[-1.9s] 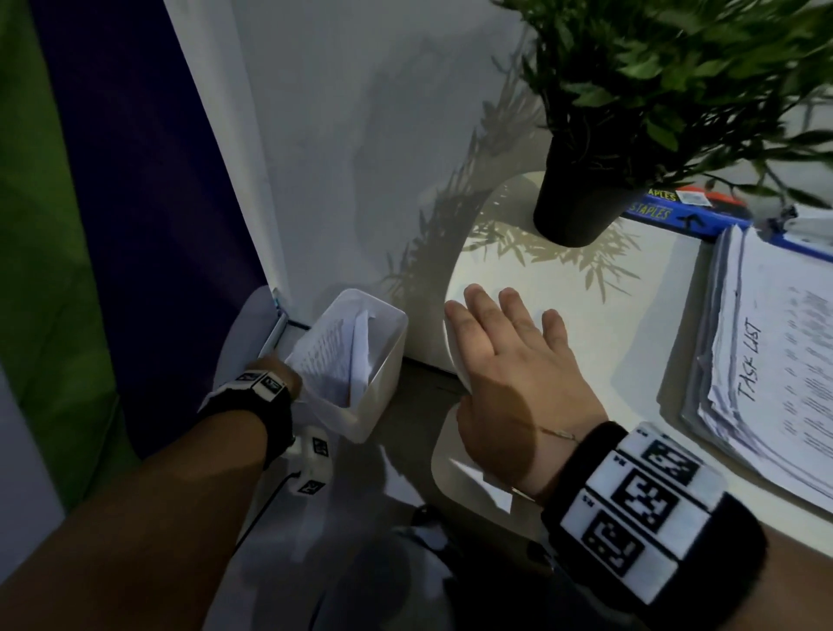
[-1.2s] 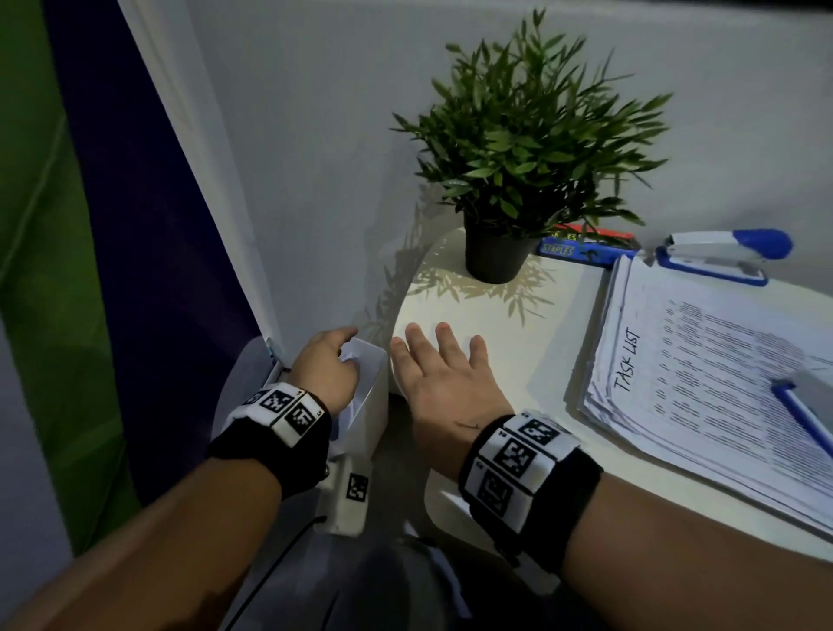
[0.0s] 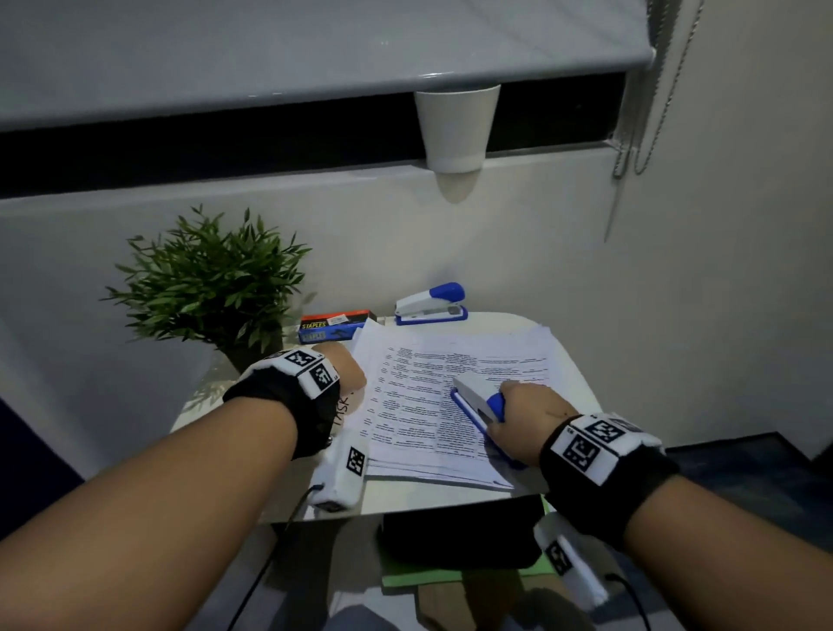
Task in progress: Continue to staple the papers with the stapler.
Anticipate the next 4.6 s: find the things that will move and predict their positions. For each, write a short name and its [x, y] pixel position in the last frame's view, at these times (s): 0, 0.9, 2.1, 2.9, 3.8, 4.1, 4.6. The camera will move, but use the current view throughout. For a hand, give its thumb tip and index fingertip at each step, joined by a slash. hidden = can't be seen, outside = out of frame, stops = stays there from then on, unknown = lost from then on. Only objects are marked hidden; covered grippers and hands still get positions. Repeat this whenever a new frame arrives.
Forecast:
blue and white stapler: [483, 411] [598, 363] [523, 398] [502, 313] [520, 304] [519, 380] [497, 411]
printed papers marked TASK LIST: [440, 401] [410, 315] [448, 459] [452, 466] [447, 464] [440, 475] [432, 484]
left hand: [365, 380]/[348, 386] [324, 347]/[332, 317] [415, 329]/[407, 258] [397, 377]/[404, 361] [377, 392]/[382, 377] [353, 414]/[365, 400] [355, 400]/[345, 338]
right hand: [489, 425]/[505, 412] [606, 328]/[605, 339] [518, 432]/[499, 412] [488, 261]/[488, 279] [508, 248]/[509, 283] [480, 357]/[489, 360] [447, 399]/[467, 383]

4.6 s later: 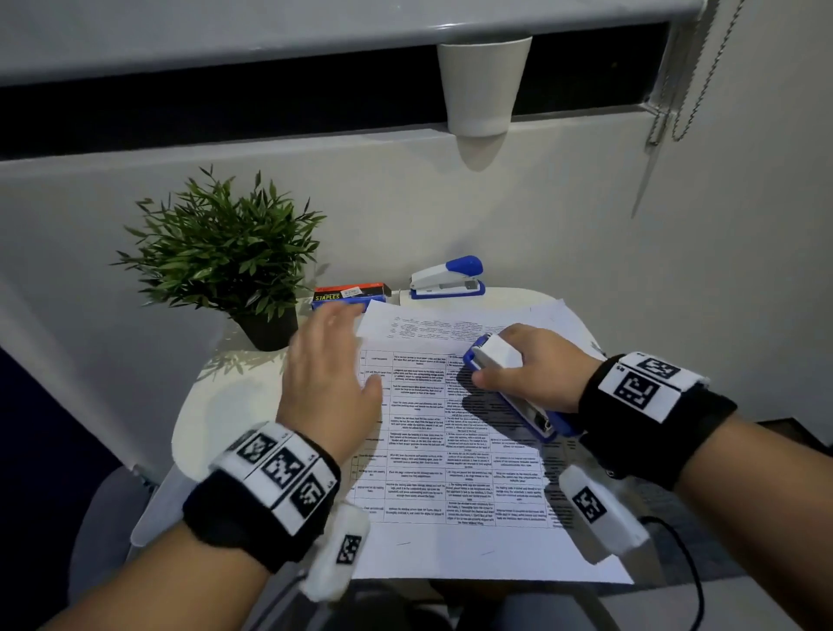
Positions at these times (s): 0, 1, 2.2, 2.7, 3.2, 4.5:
blue and white stapler: [515, 388] [516, 450] [508, 314] [502, 324] [556, 336] [511, 460]
printed papers marked TASK LIST: [449, 458] [450, 495] [470, 480] [469, 488] [447, 429] [469, 506]
left hand: [372, 372]/[363, 308] [408, 425]/[403, 418] [457, 365]/[445, 369] [479, 376]/[481, 362] [399, 326]/[407, 328] [447, 412]/[471, 399]
right hand: [467, 373]/[487, 358] [503, 475]/[495, 419] [468, 271]/[472, 279] [460, 287]/[475, 301] [513, 323]/[524, 301] [497, 483]/[489, 418]

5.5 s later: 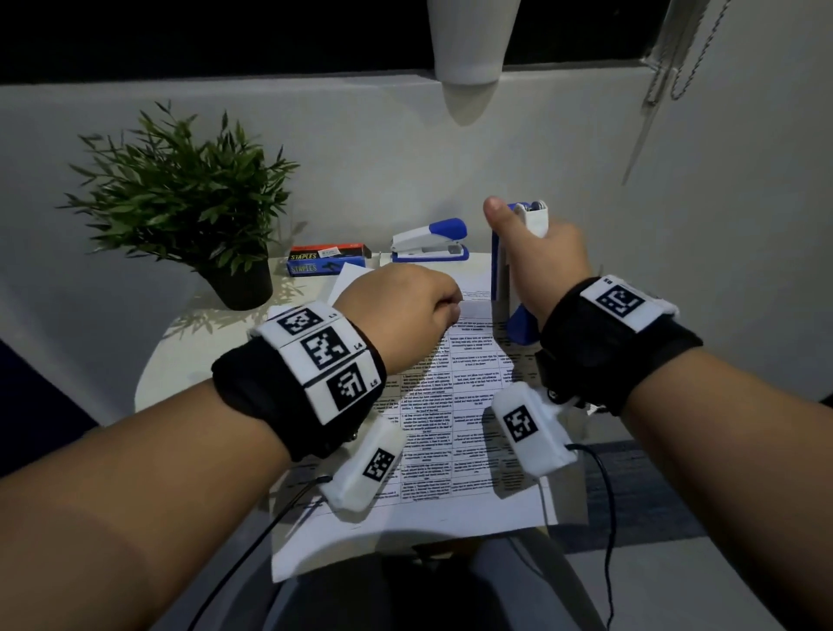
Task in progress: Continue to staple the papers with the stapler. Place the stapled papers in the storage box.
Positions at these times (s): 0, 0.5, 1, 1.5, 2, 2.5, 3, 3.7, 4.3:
blue and white stapler: [517, 269] [582, 246] [524, 363] [542, 385] [519, 356] [483, 432] [529, 369] [511, 333] [511, 333]
printed papers marked TASK LIST: [436, 423] [434, 398] [431, 416] [423, 468] [411, 424] [402, 461] [406, 456] [241, 340] hidden
left hand: [463, 293]/[461, 299] [439, 298]/[427, 298] [414, 313]/[427, 315] [427, 378]/[425, 378] [399, 317]/[417, 315] [388, 366]/[373, 374] [384, 373]/[406, 375] [175, 237]/[188, 218] unknown
right hand: [487, 199]/[486, 257] [575, 174]/[583, 201] [481, 354]/[490, 339] [495, 374]/[507, 363] [482, 369]/[494, 337] [483, 452]/[461, 372] [478, 364]/[492, 353] [433, 291]/[498, 309] [137, 430]/[139, 378]

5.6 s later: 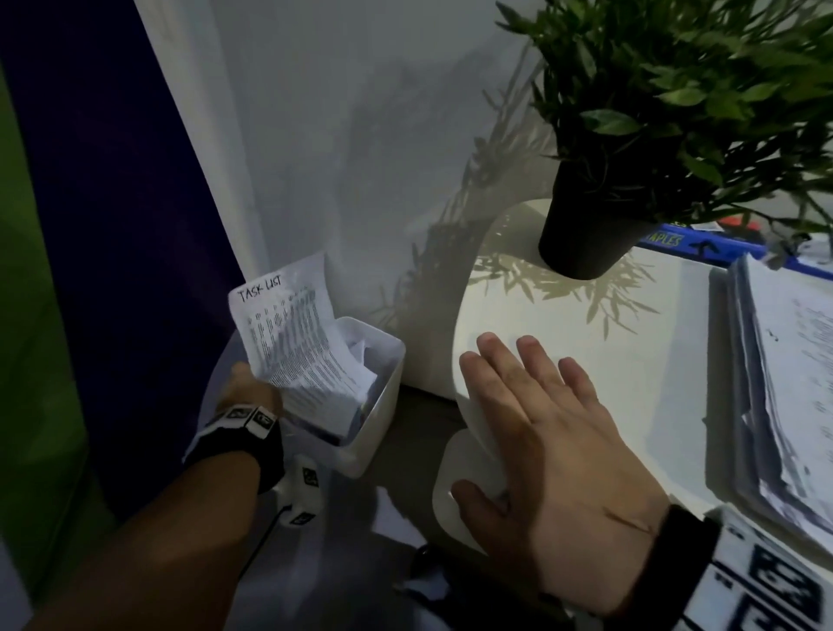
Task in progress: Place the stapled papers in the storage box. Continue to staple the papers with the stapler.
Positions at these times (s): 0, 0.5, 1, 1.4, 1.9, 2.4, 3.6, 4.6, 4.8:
printed papers marked TASK LIST: [299, 349] [335, 374] [321, 370] [307, 362] [328, 400] hidden hidden hidden hidden
set of printed sheets with tables: [800, 377] [800, 377] [800, 377] [800, 377] [800, 377] [800, 377] [762, 401] [735, 439] [777, 466]
left hand: [264, 384]/[252, 374] [294, 413]/[278, 408] [307, 411]/[278, 421] [313, 419]/[302, 423] [317, 374]/[302, 358] outside/[811, 421] outside/[823, 396] outside outside
right hand: [455, 494]/[473, 383] [449, 497]/[470, 374] [451, 496]/[470, 375] [451, 495]/[471, 377] [450, 468]/[462, 334] outside outside outside outside

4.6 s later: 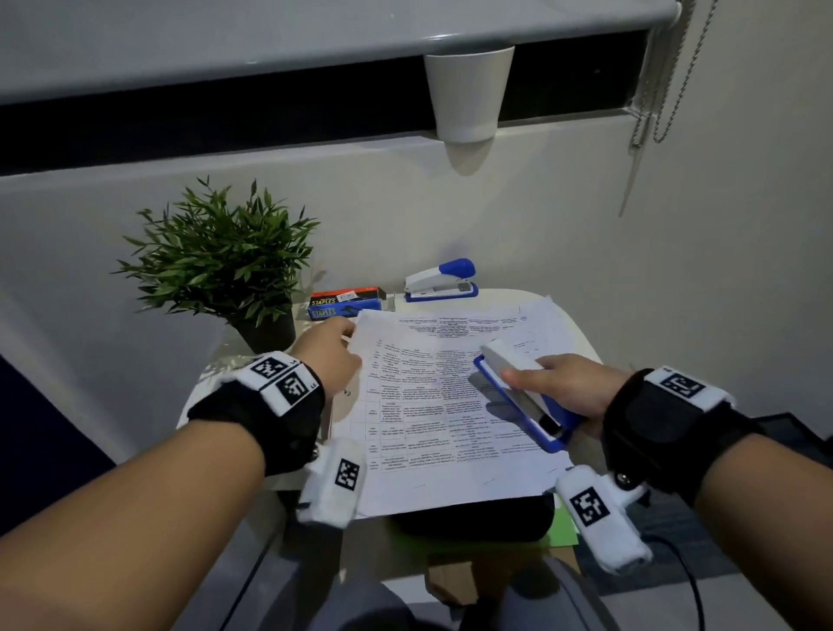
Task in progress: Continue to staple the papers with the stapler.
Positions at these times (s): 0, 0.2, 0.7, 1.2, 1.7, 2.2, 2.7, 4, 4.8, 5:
blue and white stapler: [525, 396] [551, 310] [467, 270] [440, 283] [476, 269] [473, 361] [447, 399] [484, 275] [452, 295] [518, 273]
set of printed sheets with tables: [442, 410] [451, 416] [446, 440] [437, 440] [437, 434] [436, 446] [445, 466] [442, 430] [441, 450] [431, 414]
left hand: [361, 357]/[365, 337] [367, 357]/[379, 330] [382, 362]/[402, 334] [383, 362]/[403, 334] [373, 372]/[395, 339] [360, 375]/[378, 359] [401, 382]/[414, 366] [376, 317]/[387, 308] [418, 351]/[406, 349] [385, 328]/[377, 332]
right hand: [490, 368]/[507, 394] [526, 288]/[516, 304] [448, 290]/[458, 248] [436, 214]/[423, 280] [484, 200]/[460, 250] [451, 373]/[447, 327] [447, 420]/[441, 376] [460, 255]/[474, 241] [420, 252]/[429, 277] [496, 235]/[501, 245]

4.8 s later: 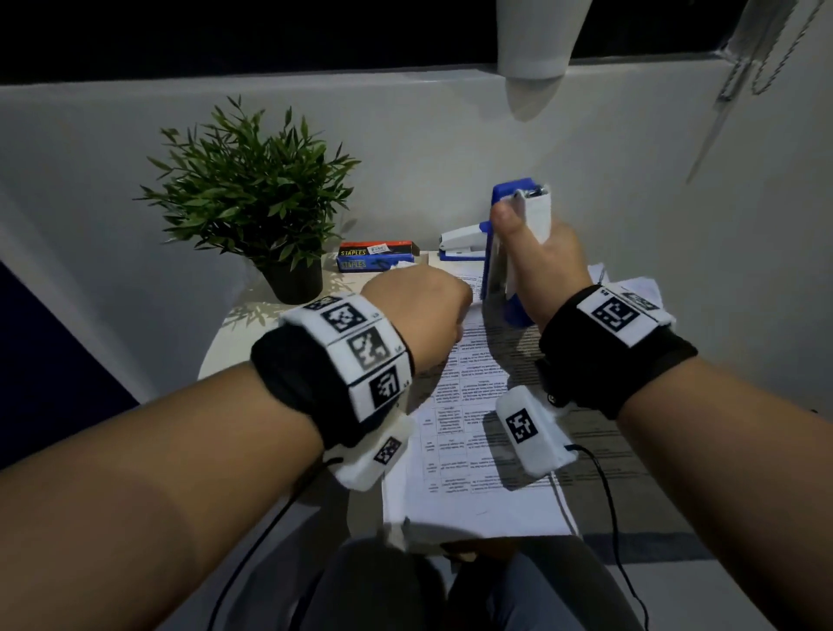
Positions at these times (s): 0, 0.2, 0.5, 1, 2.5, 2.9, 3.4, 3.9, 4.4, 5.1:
blue and white stapler: [514, 251] [594, 232] [551, 350] [554, 357] [546, 219] [517, 239] [622, 265] [560, 309] [607, 297] [567, 320]
set of printed sheets with tables: [469, 416] [462, 379] [457, 389] [459, 421] [475, 391] [476, 416] [442, 331] [475, 343] [488, 363] [464, 368]
left hand: [463, 312]/[451, 309] [428, 284]/[419, 288] [419, 296]/[417, 307] [422, 381]/[446, 371] [442, 297]/[452, 273] [470, 312]/[472, 295] [386, 247]/[393, 231] [433, 321]/[453, 321] [446, 386]/[434, 403] [433, 397]/[439, 326]
right hand: [487, 196]/[486, 229] [576, 184]/[576, 197] [525, 314]/[518, 321] [532, 319]/[522, 334] [525, 174]/[531, 202] [492, 199]/[497, 224] [625, 217]/[598, 223] [549, 258]/[529, 265] [606, 242]/[594, 260] [557, 284]/[556, 286]

